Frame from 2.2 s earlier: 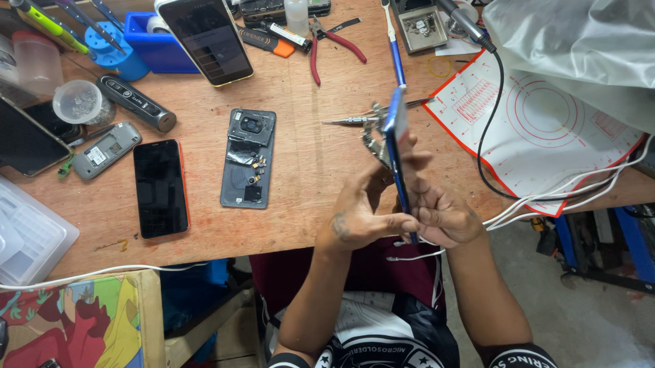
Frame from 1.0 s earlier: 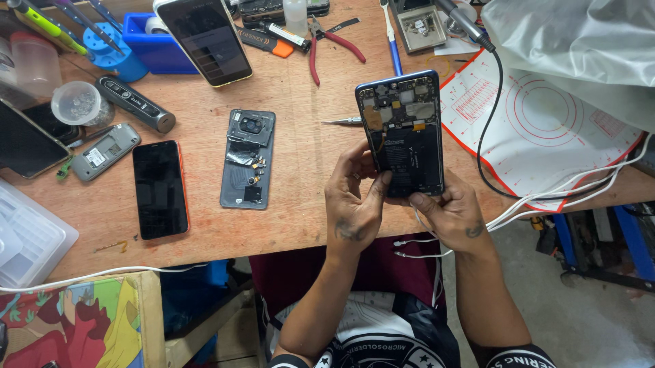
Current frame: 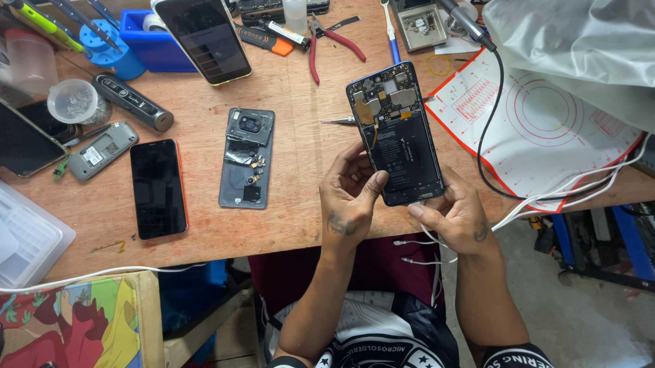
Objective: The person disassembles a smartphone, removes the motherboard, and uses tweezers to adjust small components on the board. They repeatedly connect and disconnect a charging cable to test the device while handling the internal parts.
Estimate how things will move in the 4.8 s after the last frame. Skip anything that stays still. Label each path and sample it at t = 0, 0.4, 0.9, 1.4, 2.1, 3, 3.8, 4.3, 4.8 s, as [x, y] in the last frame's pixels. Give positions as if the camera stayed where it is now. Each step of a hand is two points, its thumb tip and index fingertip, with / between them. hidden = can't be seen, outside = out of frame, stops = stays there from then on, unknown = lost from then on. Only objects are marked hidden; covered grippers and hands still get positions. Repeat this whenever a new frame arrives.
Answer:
blue smartphone with back cover off: [396, 134] [398, 137] [397, 138] [392, 146] [383, 158] [379, 161] [394, 152] [376, 155] [354, 157]
phone motherboard: [386, 97] [388, 101] [392, 104] [388, 119] [374, 133] [371, 140] [388, 131] hidden hidden
white charging cable: [425, 228] [421, 222] [417, 220] [411, 221] [407, 222] [404, 223] [414, 216] stops
left hand: [390, 172]/[374, 139] [392, 177]/[375, 144] [389, 178]/[375, 146] [391, 162]/[382, 144] [388, 148]/[388, 146] [394, 151]/[392, 153] [402, 162]/[393, 143] [394, 177]/[378, 134] [356, 160]/[359, 133]
right hand: [413, 210]/[412, 175] [416, 186]/[412, 172] [418, 178]/[422, 159] [415, 186]/[419, 169] [405, 194]/[413, 175] [402, 196]/[408, 179] [412, 191]/[422, 176] [388, 199]/[406, 186] [374, 224]/[387, 189]

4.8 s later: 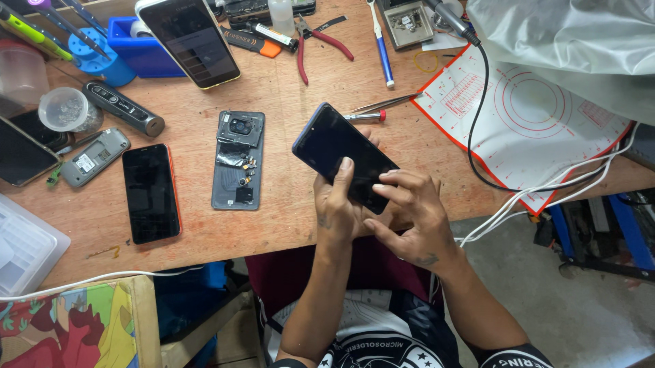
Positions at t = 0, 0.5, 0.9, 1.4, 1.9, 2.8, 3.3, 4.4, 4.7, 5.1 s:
blue smartphone with back cover off: [345, 157] [346, 158] [342, 158] [339, 158] [343, 151] [367, 125] [365, 134] [361, 137] stops
white charging cable: [406, 211] [405, 209] [404, 208] [405, 204] [411, 197] [431, 178] [428, 186] [415, 190] [417, 190] [412, 194]
left hand: [347, 161]/[350, 133] [343, 160]/[350, 130] [333, 155]/[344, 129] [325, 156]/[335, 128] [331, 147]/[337, 122] [367, 114]/[370, 95] [365, 123]/[371, 105] [369, 130]/[377, 113] [364, 131]/[373, 112] [367, 133]/[378, 114]
right hand: [367, 223]/[379, 188] [379, 219]/[402, 168] [381, 215]/[404, 173] [391, 201]/[398, 192] [396, 195]/[404, 185] [419, 175]/[424, 167] [415, 183]/[421, 175] [401, 193]/[406, 187] [404, 189]/[412, 176] [399, 196]/[406, 188]

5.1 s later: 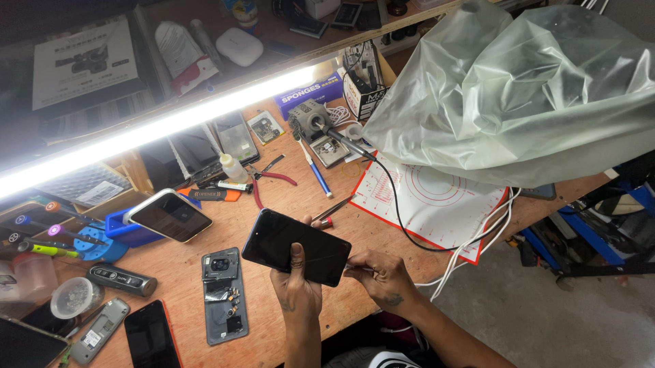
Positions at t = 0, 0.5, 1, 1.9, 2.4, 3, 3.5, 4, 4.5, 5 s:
blue smartphone with back cover off: [297, 247] [295, 250] [294, 250] [298, 255] [298, 256] [303, 258] [308, 258] stops
left hand: [296, 244]/[305, 222] [294, 245]/[305, 225] [292, 245]/[299, 227] [298, 252]/[302, 231] [299, 252]/[304, 233] [299, 254]/[306, 234] [300, 257]/[312, 250] [292, 262]/[302, 257] stops
right hand: [347, 274]/[350, 265] [344, 275]/[348, 266] [345, 277]/[349, 269] [353, 281]/[353, 274] [350, 282]/[348, 278] stops

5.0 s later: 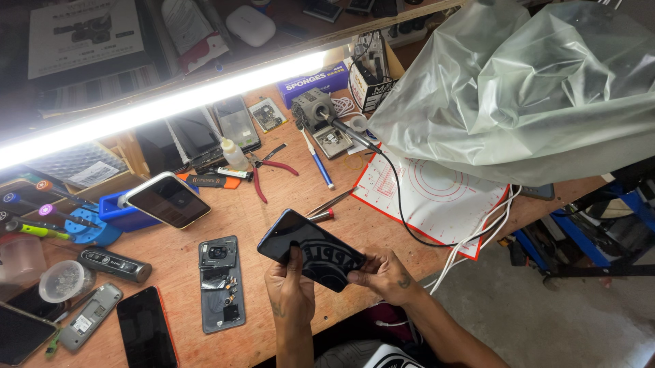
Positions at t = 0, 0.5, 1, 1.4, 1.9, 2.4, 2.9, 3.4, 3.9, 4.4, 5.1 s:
blue smartphone with back cover off: [312, 250] [320, 250] [324, 271] [325, 270] [325, 272] [328, 276] [324, 270] [321, 268] [322, 269] [325, 260] [299, 241]
white charging cable: hidden hidden hidden hidden hidden [399, 291] [400, 288] [399, 288] [398, 286] [397, 287] [351, 263]
left hand: [296, 250]/[307, 243] [276, 252]/[291, 244] [300, 274]/[300, 260] [299, 275]/[300, 269] [303, 276]/[302, 270] [307, 266]/[310, 266] [300, 268]/[303, 263] [298, 266]/[303, 257] [298, 259]/[300, 259] [281, 246]/[294, 249] [312, 256]/[317, 250]
right hand: [352, 277]/[345, 269] [360, 275]/[355, 264] [367, 281]/[363, 275] [367, 282]/[367, 275] [369, 284]/[370, 277] [369, 287]/[380, 279] [367, 282]/[363, 272] [367, 282]/[361, 272] [366, 280]/[369, 273] [365, 276]/[363, 267] [348, 267]/[349, 258]

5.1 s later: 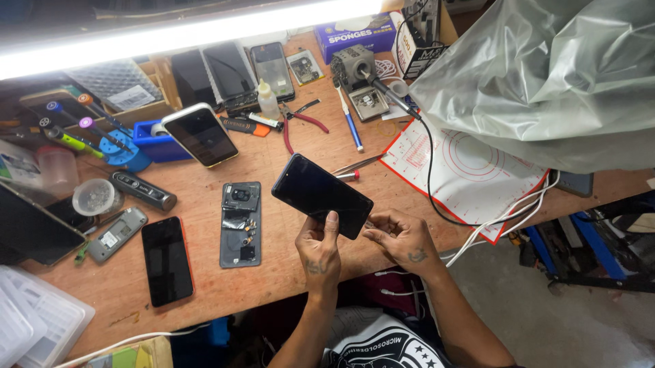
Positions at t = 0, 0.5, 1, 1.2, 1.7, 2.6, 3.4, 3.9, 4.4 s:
blue smartphone with back cover off: [322, 196] [317, 207] [329, 209] [327, 206] [309, 220] [317, 225] [315, 225] [320, 225] [321, 227]
white charging cable: [372, 226] [386, 237] [408, 233] [416, 232] [416, 232] [416, 232] hidden hidden hidden
left hand: [333, 213]/[339, 209] [325, 222]/[332, 220] [334, 228]/[338, 220] [333, 223]/[335, 213] [309, 219]/[313, 205] [319, 226]/[314, 205] [316, 219]/[317, 210] [312, 212]/[322, 210] [306, 212]/[321, 212]
right hand: [366, 232]/[368, 223] [378, 237]/[381, 227] [373, 230]/[374, 207] [349, 224]/[350, 210] [322, 271]/[319, 243] [309, 212]/[309, 206] [321, 207]/[318, 197] [320, 212]/[317, 205] [321, 216]/[317, 209]

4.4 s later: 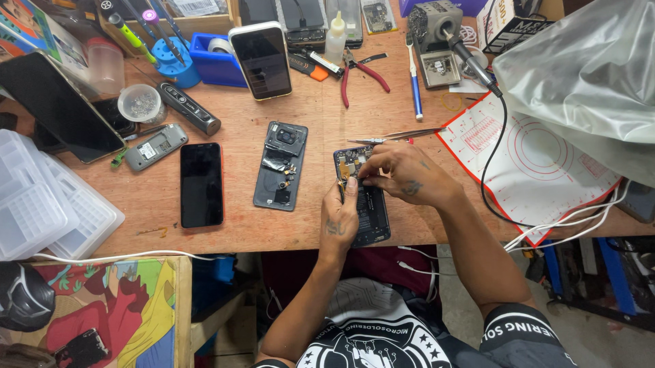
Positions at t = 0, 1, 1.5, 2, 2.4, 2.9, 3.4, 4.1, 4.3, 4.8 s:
blue smartphone with back cover off: [362, 196] [362, 196] [363, 196] [363, 200] [366, 202] [367, 205] [367, 204] [387, 199] [406, 196] [425, 195]
phone motherboard: [354, 164] [357, 163] [356, 164] [359, 169] [363, 172] [365, 175] [367, 172] [425, 130] [432, 140] [430, 164]
left hand: [352, 177]/[365, 181] [349, 178]/[364, 184] [352, 179]/[364, 185] [357, 178]/[368, 183] [366, 178]/[373, 186] [373, 187]/[374, 188] [373, 184]/[373, 187] [381, 201]/[377, 182] [404, 199]/[398, 181] [439, 188]/[439, 181]
right hand: [367, 185]/[364, 176] [376, 182]/[377, 173] [371, 186]/[374, 173] [374, 198]/[377, 187] [388, 169]/[375, 160] [379, 195]/[379, 172] [384, 172]/[382, 157] [434, 148]/[449, 121] [438, 158]/[453, 135] [433, 184]/[446, 162]

